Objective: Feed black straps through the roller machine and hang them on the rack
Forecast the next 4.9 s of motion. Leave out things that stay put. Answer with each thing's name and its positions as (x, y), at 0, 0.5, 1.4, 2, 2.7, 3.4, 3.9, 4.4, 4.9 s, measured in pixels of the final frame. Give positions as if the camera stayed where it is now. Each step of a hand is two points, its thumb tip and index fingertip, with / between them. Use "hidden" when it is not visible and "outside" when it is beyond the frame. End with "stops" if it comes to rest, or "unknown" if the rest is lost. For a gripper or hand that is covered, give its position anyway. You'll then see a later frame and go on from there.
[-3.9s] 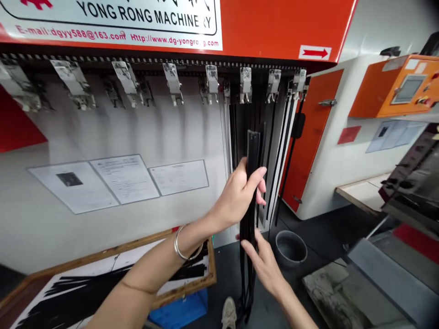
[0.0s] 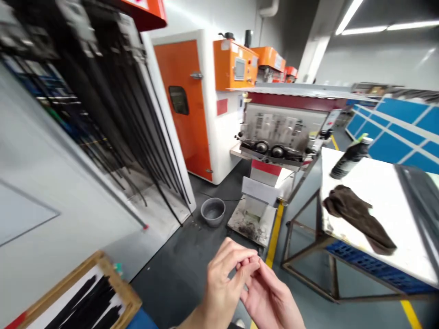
dark brown cloth: (357, 216) (357, 216) (345, 196) (350, 195) (350, 195) (347, 196) (352, 199) (352, 201) (348, 196)
left hand: (255, 264)/(260, 262) (299, 197)/(308, 195) (377, 199)/(371, 203) (365, 190)/(361, 189) (359, 188)/(360, 189) unknown
right hand: (261, 265)/(252, 259) (303, 201)/(298, 201) (419, 213)/(398, 213) (353, 209)/(357, 193) (344, 210)/(354, 191) (366, 204)/(356, 194) (367, 197)/(370, 204) (368, 201)/(369, 206) (370, 198)/(365, 196)

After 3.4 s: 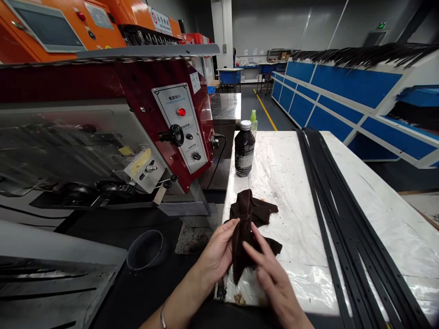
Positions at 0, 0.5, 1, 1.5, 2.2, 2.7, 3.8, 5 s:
dark brown cloth: (247, 228) (249, 238) (250, 242) (249, 227) (244, 236) (249, 244) (257, 242) (252, 240)
right hand: (254, 268)/(244, 243) (253, 256)/(260, 260) (254, 266)/(258, 270) (258, 254)/(252, 248) (255, 249)/(253, 245) (269, 261)/(268, 263) (260, 269)/(273, 283) (260, 260)/(263, 272)

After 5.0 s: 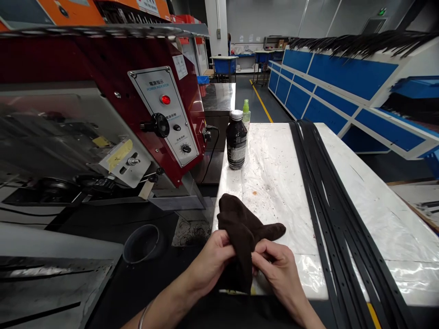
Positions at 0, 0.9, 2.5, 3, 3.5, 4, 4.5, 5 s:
left hand: (251, 245)/(253, 253) (242, 240)/(242, 247) (247, 237)/(245, 241) (245, 236)/(250, 238) (245, 233)/(249, 231) (247, 241)/(251, 252) (249, 242)/(251, 244) (250, 242)/(250, 244)
right hand: (248, 253)/(251, 265) (265, 255)/(244, 235) (270, 246)/(243, 234) (262, 238)/(254, 229) (263, 238)/(255, 231) (260, 243)/(266, 249) (261, 239)/(270, 249) (259, 238)/(270, 249)

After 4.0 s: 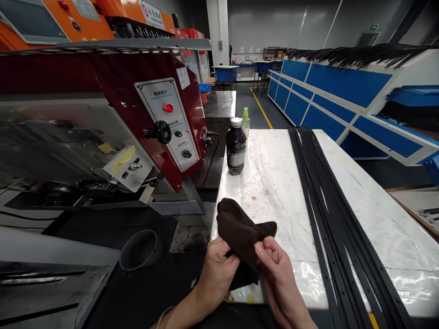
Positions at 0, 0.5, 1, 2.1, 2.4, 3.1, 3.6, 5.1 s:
left hand: (246, 246)/(250, 257) (248, 247)/(250, 249) (248, 247)/(249, 249) (248, 243)/(250, 234) (249, 248)/(253, 247) (255, 247)/(249, 258) (250, 251)/(241, 259) (250, 242)/(246, 251)
right hand: (258, 248)/(265, 254) (259, 244)/(268, 254) (258, 242)/(268, 254) (259, 243)/(260, 238) (261, 243)/(258, 238) (258, 249)/(256, 249) (257, 249)/(255, 258) (255, 245)/(253, 249)

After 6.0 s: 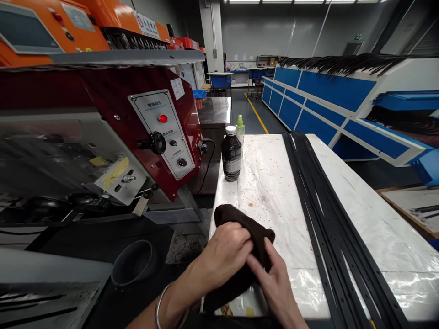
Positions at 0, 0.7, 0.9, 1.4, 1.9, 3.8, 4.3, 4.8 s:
dark brown cloth: (244, 239) (253, 250) (248, 251) (232, 255) (234, 261) (202, 246) stops
left hand: (248, 240)/(250, 252) (204, 278)/(211, 282) (206, 288)/(213, 288) (237, 279)/(221, 274) (240, 266)/(244, 253) unknown
right hand: (249, 255)/(249, 239) (280, 238)/(266, 237) (273, 247)/(267, 242) (234, 283)/(232, 286) (245, 249)/(241, 256) unknown

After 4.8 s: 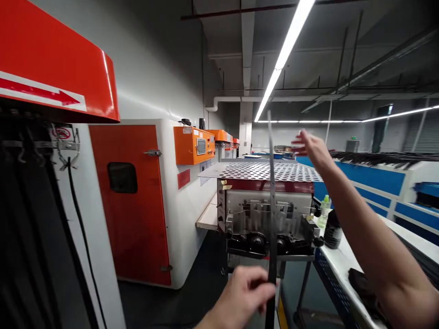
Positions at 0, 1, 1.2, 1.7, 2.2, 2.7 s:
single black strap: (272, 251) (273, 161) (271, 168) (267, 176) (271, 183) (273, 197)
left hand: (274, 305)/(274, 311) (279, 131)/(275, 133) (277, 143)/(276, 145) (274, 159)/(272, 161) (275, 168)/(271, 171) (262, 204)/(262, 207)
right hand: (306, 124)/(298, 133) (270, 176)/(273, 180) (269, 180)/(271, 183) (265, 188)/(268, 193) (272, 195)/(276, 199) (286, 277)/(295, 291)

